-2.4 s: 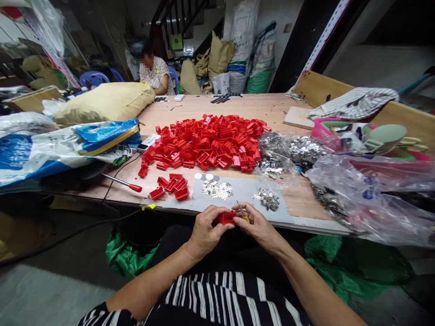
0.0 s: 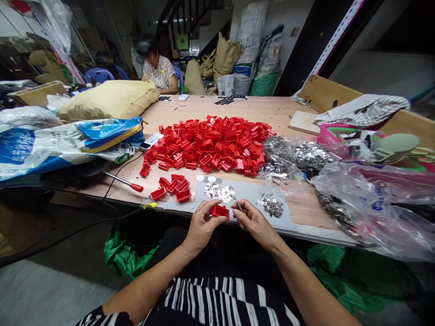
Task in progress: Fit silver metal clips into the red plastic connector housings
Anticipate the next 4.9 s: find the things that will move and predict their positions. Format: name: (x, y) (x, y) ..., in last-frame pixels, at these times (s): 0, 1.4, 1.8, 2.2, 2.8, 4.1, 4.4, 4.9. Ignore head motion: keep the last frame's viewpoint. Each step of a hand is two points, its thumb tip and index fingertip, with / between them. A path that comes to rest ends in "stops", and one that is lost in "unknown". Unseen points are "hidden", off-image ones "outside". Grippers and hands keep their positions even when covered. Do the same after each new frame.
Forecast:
red plastic connector housing: (220, 212) (217, 210) (216, 209) (211, 205) (214, 212) (138, 223) hidden hidden
small yellow-handled screwdriver: (239, 207) (227, 216) (225, 215) (230, 211) (226, 211) hidden hidden hidden
bunch of red plastic housings: (173, 187) (173, 187) (173, 187) (173, 187) (173, 187) (173, 187) (173, 185) (164, 190)
silver metal clip: (233, 206) (221, 212) hidden hidden hidden hidden hidden hidden
left hand: (225, 216)/(223, 201) (222, 216)/(224, 203) (222, 216)/(224, 204) (217, 206)/(213, 201) (208, 203)/(215, 206) (146, 220)/(142, 216) (139, 228)/(129, 208) (127, 201)/(132, 203)
right hand: (233, 209)/(232, 209) (231, 217)/(224, 217) (228, 217)/(223, 216) (232, 215)/(225, 209) (224, 216)/(216, 205) (186, 202)/(179, 176) (184, 199)/(176, 175) (177, 203)/(167, 186)

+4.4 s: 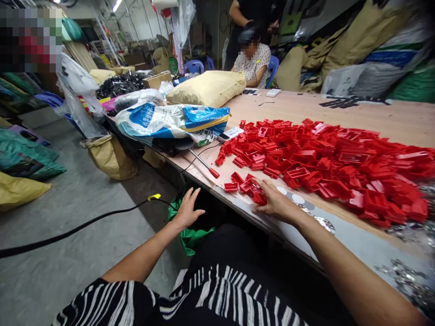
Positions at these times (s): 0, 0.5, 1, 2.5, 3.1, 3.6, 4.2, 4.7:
bunch of red plastic housings: (247, 187) (238, 189) (215, 194) hidden hidden hidden hidden hidden
handful of red plastic housings: hidden hidden hidden hidden (231, 152) (237, 149) (246, 160) (258, 174)
left hand: (204, 211)/(200, 190) (204, 184)/(204, 187) (201, 184)/(205, 185) (205, 185)/(204, 179) (216, 195)/(215, 185) (217, 197)/(216, 186) (222, 198)/(221, 185) (249, 197)/(249, 178)
right hand: (253, 207)/(251, 178) (246, 208)/(239, 185) (218, 217)/(210, 195) (207, 219)/(203, 198) (236, 169)/(234, 157) (220, 160)/(221, 152) (244, 170)/(239, 169) (267, 177)/(259, 172)

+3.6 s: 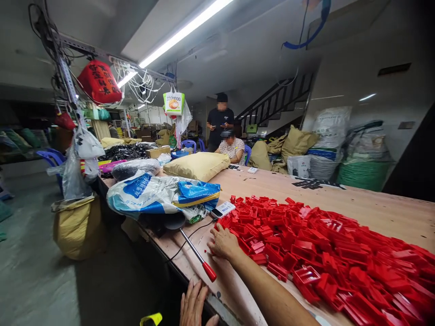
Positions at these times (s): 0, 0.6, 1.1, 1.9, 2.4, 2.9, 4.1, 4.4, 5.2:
red plastic connector housing: hidden hidden hidden (247, 296) outside outside outside outside outside
handful of red plastic housings: (228, 231) (240, 249) (257, 274) (271, 286) stops
left hand: (209, 312)/(208, 287) (217, 317)/(214, 289) (255, 321)/(249, 283) (249, 300)/(245, 284) outside outside outside outside outside
right hand: (211, 244)/(212, 233) (240, 263)/(234, 260) (270, 280)/(258, 270) outside outside outside outside outside outside

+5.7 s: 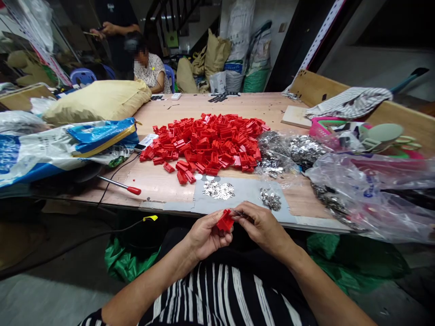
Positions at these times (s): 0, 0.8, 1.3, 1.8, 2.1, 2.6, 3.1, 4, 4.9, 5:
red plastic connector housing: (225, 221) (227, 226) (227, 221) (226, 224) (226, 226) (207, 208) (203, 205) (210, 207) (214, 209) (214, 209)
small yellow-handled screwdriver: (242, 215) (244, 215) (245, 216) (244, 219) (242, 219) (226, 192) (227, 188) (231, 192) (240, 192) (239, 192)
left hand: (224, 212)/(230, 215) (229, 214)/(232, 215) (234, 228)/(233, 212) (231, 231)/(231, 218) (228, 231)/(227, 218) (210, 210)/(206, 195) (207, 207)/(204, 194) (215, 210)/(213, 197) (220, 212)/(216, 200) (220, 212)/(216, 200)
right hand: (236, 215)/(231, 220) (232, 218)/(240, 220) (234, 216)/(240, 218) (232, 222)/(232, 216) (235, 225)/(231, 220) (223, 194)/(222, 194) (224, 192)/(223, 193) (227, 193)/(222, 191) (237, 193)/(235, 194) (236, 193)/(235, 194)

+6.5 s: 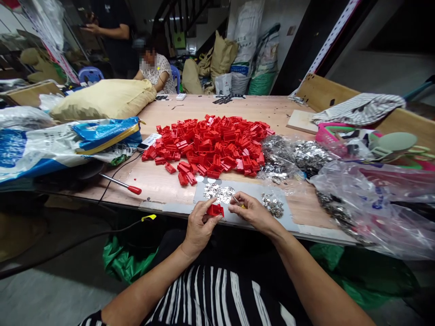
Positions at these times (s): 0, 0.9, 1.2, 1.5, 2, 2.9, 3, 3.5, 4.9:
small yellow-handled screwdriver: (239, 202) (238, 208) (228, 212) (224, 215) (224, 215) (220, 213) (222, 211) (229, 213) (232, 216)
silver metal clip: (230, 206) (229, 213) (222, 210) (216, 211) (216, 211) hidden hidden hidden hidden
left hand: (221, 215)/(217, 199) (220, 213)/(217, 198) (214, 211)/(214, 199) (214, 213)/(216, 199) (215, 214)/(217, 200) (215, 214)/(215, 202) (214, 215)/(215, 203) (218, 217)/(215, 206) (216, 208)/(218, 210)
right hand: (228, 205)/(232, 204) (227, 207)/(230, 211) (227, 214)/(221, 210) (225, 215)/(220, 214) (224, 215)/(220, 215) (222, 212)/(218, 213) (224, 211)/(219, 211) (231, 214)/(226, 213) (230, 212)/(219, 209)

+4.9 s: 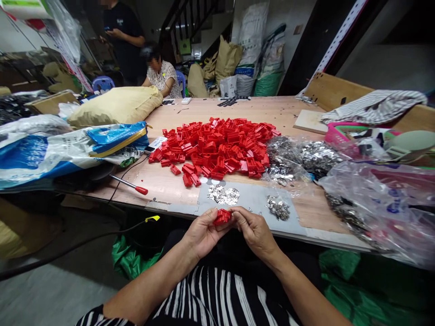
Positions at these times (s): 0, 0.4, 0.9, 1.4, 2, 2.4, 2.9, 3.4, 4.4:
red plastic connector housing: (223, 217) (178, 193) hidden hidden (168, 196) stops
red plastic connector housing: hidden hidden hidden (187, 184) (215, 202) (220, 210) (216, 215) (218, 220) (221, 224)
small yellow-handled screwdriver: (235, 217) (257, 209) (255, 210) (257, 209) (242, 204) (238, 208) (240, 209) (236, 216) (242, 213)
silver metal clip: hidden hidden hidden (248, 207) (231, 202) (226, 206) (226, 208) (228, 215) (229, 215)
left hand: (219, 208)/(221, 211) (184, 192)/(184, 191) (190, 187)/(188, 176) (187, 188)/(189, 186) (215, 208)/(218, 207) (220, 212)/(220, 197) (212, 208)/(219, 204) (215, 212)/(219, 212) (219, 215)/(222, 213)
right hand: (233, 213)/(223, 210) (252, 207)/(248, 204) (252, 213)/(253, 215) (251, 209)/(252, 210) (234, 204)/(234, 204) (229, 207)/(229, 209) (230, 208)/(230, 209) (232, 214)/(227, 216) (233, 216)/(229, 219)

